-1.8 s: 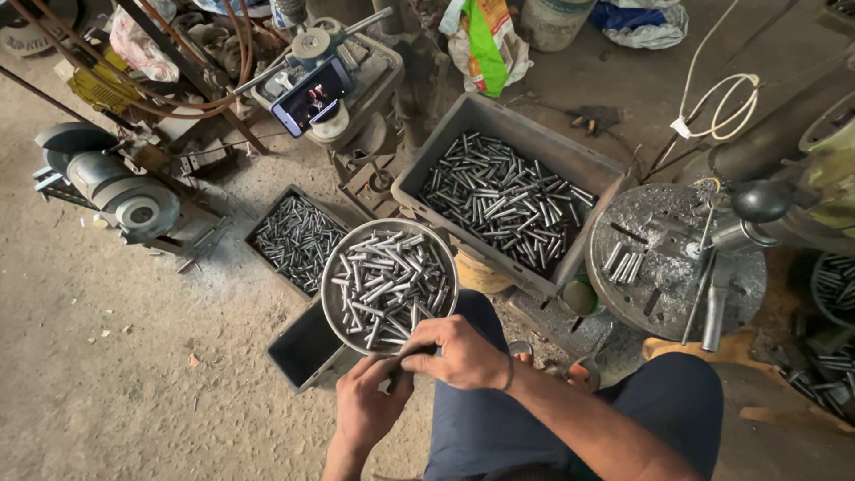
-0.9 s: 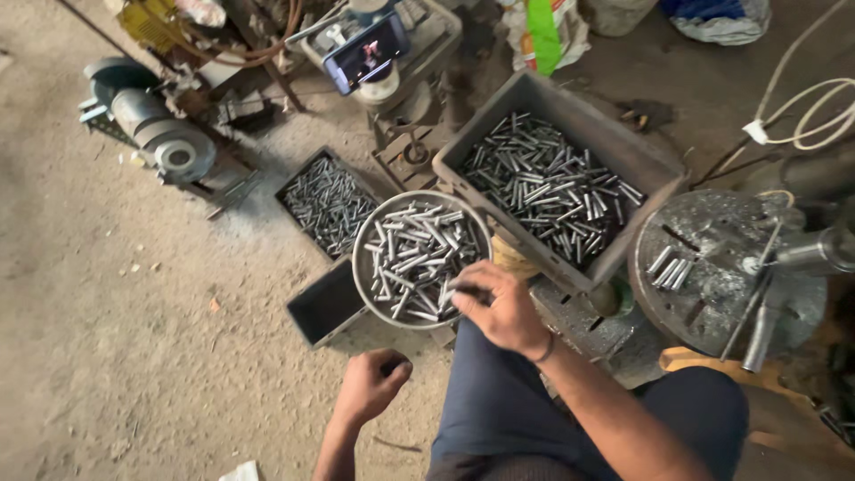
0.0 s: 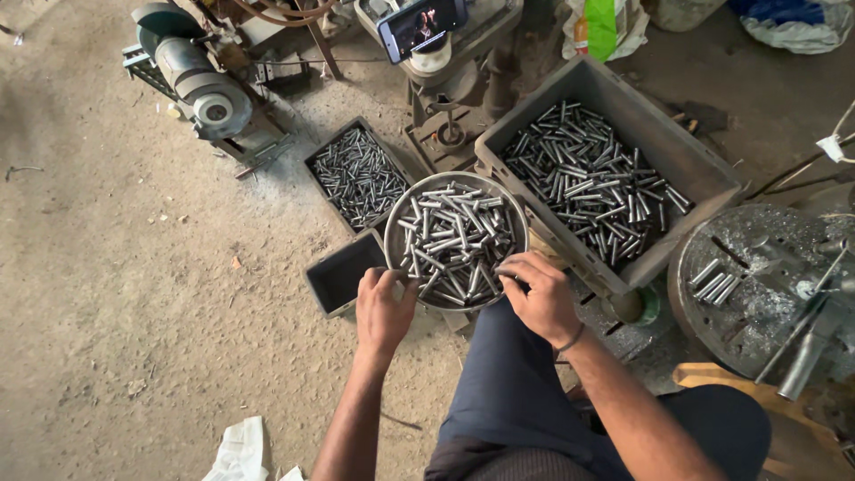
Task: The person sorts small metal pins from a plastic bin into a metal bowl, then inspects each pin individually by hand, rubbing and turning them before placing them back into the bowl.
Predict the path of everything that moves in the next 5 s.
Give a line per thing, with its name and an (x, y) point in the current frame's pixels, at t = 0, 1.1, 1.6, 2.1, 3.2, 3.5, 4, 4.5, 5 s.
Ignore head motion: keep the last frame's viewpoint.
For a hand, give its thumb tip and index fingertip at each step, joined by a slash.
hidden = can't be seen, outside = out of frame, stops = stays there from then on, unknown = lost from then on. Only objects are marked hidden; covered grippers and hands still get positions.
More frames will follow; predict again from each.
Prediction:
small steel pin: (505, 273) (494, 296) (481, 311) (476, 315) hidden hidden hidden hidden hidden
small steel pin: hidden hidden hidden (420, 283) (414, 315) (433, 316) (432, 307) (442, 333) (445, 347)
left hand: (417, 279)/(405, 275) (422, 277)/(412, 276) (429, 272)/(414, 268) (435, 269)/(416, 266) (394, 315)/(397, 315) (414, 312)/(417, 308) (434, 312)/(439, 312) (453, 347)/(450, 337) (446, 362)/(443, 358)
right hand: (502, 274)/(498, 266) (486, 294)/(485, 290) (475, 307)/(472, 302) (467, 312)/(462, 304) (448, 330)/(451, 299) (446, 327)/(446, 313) (438, 336)/(437, 321) (449, 339)/(450, 327) (454, 344)/(445, 337)

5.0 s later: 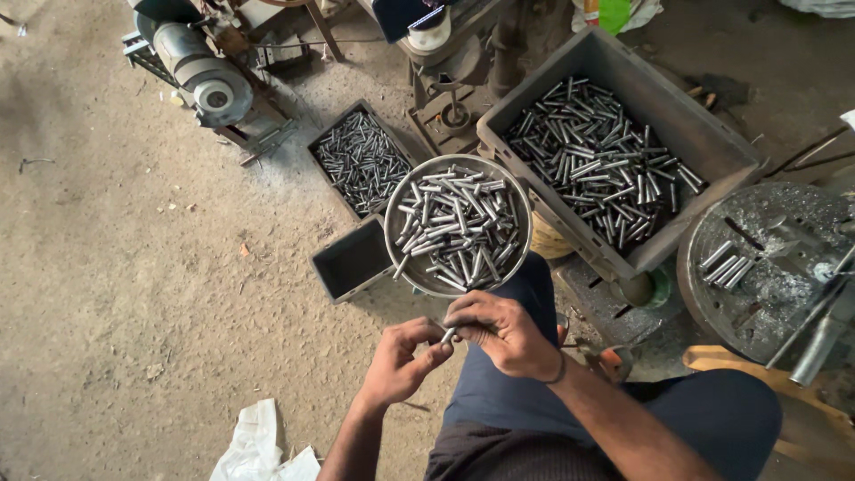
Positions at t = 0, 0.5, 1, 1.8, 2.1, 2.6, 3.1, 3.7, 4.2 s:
small steel pin: (449, 334) (442, 346) (440, 347) (470, 298) (476, 283) (475, 280) (465, 282) hidden hidden
small steel pin: (401, 267) (401, 267) (401, 267) (401, 267) (401, 267) (431, 269) (420, 284) (433, 305) (438, 302)
left hand: (451, 349)/(448, 345) (444, 356)/(441, 352) (432, 364)/(428, 364) (400, 344)/(378, 297) (419, 298)/(418, 280) (436, 285)/(438, 281) (408, 299)/(406, 285) (431, 315)/(427, 303) (420, 294)/(421, 290)
right hand: (458, 331)/(449, 324) (447, 339)/(446, 331) (452, 335)/(447, 328) (481, 302)/(481, 294) (489, 286)/(488, 278) (486, 283)/(487, 275) (474, 288)/(473, 279) (445, 325)/(433, 302) (447, 312)/(450, 298)

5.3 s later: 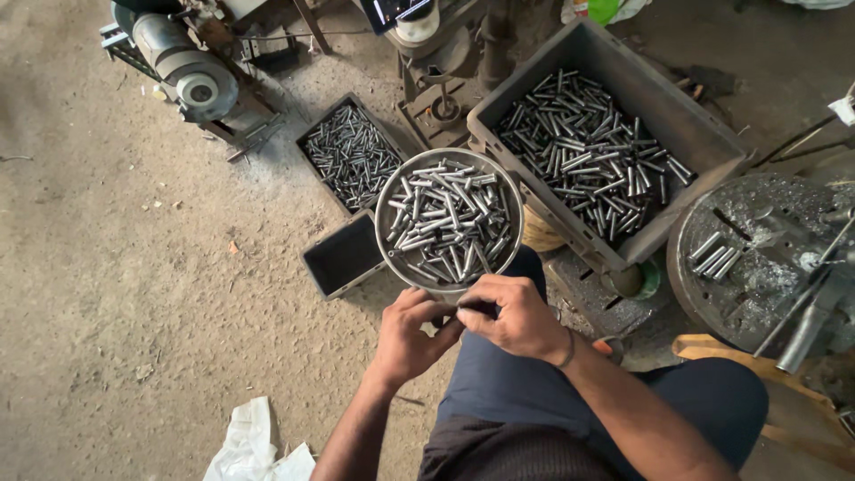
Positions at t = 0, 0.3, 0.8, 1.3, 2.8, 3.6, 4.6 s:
small steel pin: (452, 309) (458, 314) (473, 320) (460, 317) hidden hidden hidden
small steel pin: hidden hidden hidden hidden hidden (414, 205) (459, 304)
left hand: (457, 322)/(455, 309) (459, 326)/(456, 310) (461, 328)/(456, 331) (457, 326)/(462, 313) (420, 230)/(416, 191) (411, 204)/(405, 194) (436, 289)/(433, 300)
right hand: (463, 314)/(462, 302) (470, 321)/(459, 306) (488, 323)/(480, 312) (483, 324)/(476, 308) (465, 295)/(460, 282) (478, 292)/(476, 278) (453, 312)/(450, 298)

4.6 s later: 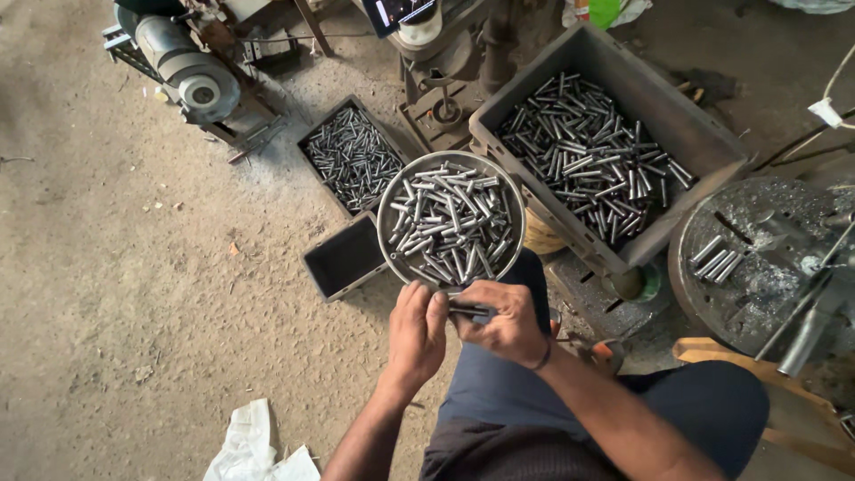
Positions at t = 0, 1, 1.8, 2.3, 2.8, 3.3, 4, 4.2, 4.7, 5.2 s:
small steel pin: (462, 307) (453, 329) (451, 324) (457, 330) (467, 324) (447, 311) (465, 311) (448, 306) stops
left hand: (440, 292)/(436, 304) (430, 310)/(422, 329) (429, 304)/(428, 335) (432, 313)/(432, 328) (452, 321)/(446, 318) (424, 302)/(421, 311) (440, 310)/(440, 302) (435, 308)/(438, 297) (424, 311)/(428, 295) (428, 311)/(429, 296)
right hand: (456, 316)/(454, 302) (446, 335)/(443, 327) (448, 340)/(445, 320) (455, 338)/(456, 323) (464, 330)/(462, 318) (466, 328)/(455, 299) (467, 319)/(460, 303) (451, 316)/(449, 303) stops

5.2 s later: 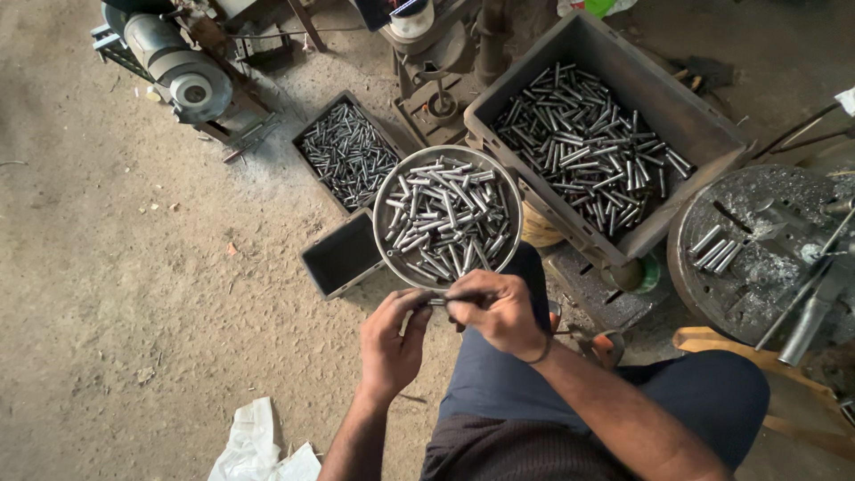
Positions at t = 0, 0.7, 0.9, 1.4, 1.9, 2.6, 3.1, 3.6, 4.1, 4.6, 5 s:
small steel pin: (441, 302) (431, 306) (432, 311) (376, 274) (396, 255) (373, 273) (364, 273) (387, 247) (400, 230) hidden hidden
left hand: (427, 308)/(427, 292) (423, 313)/(420, 293) (420, 311)/(417, 306) (362, 289)/(360, 283) (419, 267)/(412, 255) (383, 274)/(368, 252) (367, 277)/(339, 249) (398, 240)/(379, 216) (398, 239)/(392, 231) (410, 240)/(397, 221) (396, 231)/(394, 209)
right hand: (452, 307)/(448, 299) (446, 314)/(440, 303) (445, 315)/(440, 308) (427, 345)/(413, 332) (507, 280)/(510, 269) (523, 264)/(530, 240) (510, 268)/(513, 249) (506, 273)/(509, 258) (508, 277)/(510, 263) (441, 240)/(437, 213) (432, 238)/(418, 222)

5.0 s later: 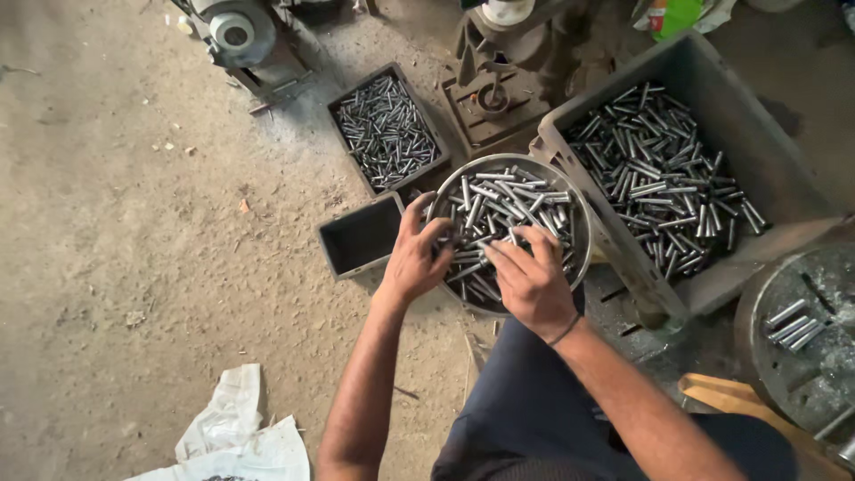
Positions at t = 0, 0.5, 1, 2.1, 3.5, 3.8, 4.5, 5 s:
small steel pin: hidden hidden hidden hidden (504, 251) (485, 280) (475, 329) (462, 352)
left hand: (453, 243)/(455, 219) (457, 218)/(453, 193) (455, 214)/(457, 194) (457, 211)/(460, 188) (452, 234)/(459, 220) (480, 272)/(489, 265) (484, 355)/(481, 334) (470, 361)/(473, 347)
right hand: (495, 262)/(485, 243) (484, 249)/(487, 236) (475, 230)/(494, 226) (476, 224)/(486, 229) (524, 265)/(516, 262) (495, 297)/(489, 292) (492, 342)/(492, 327) (481, 359)/(474, 351)

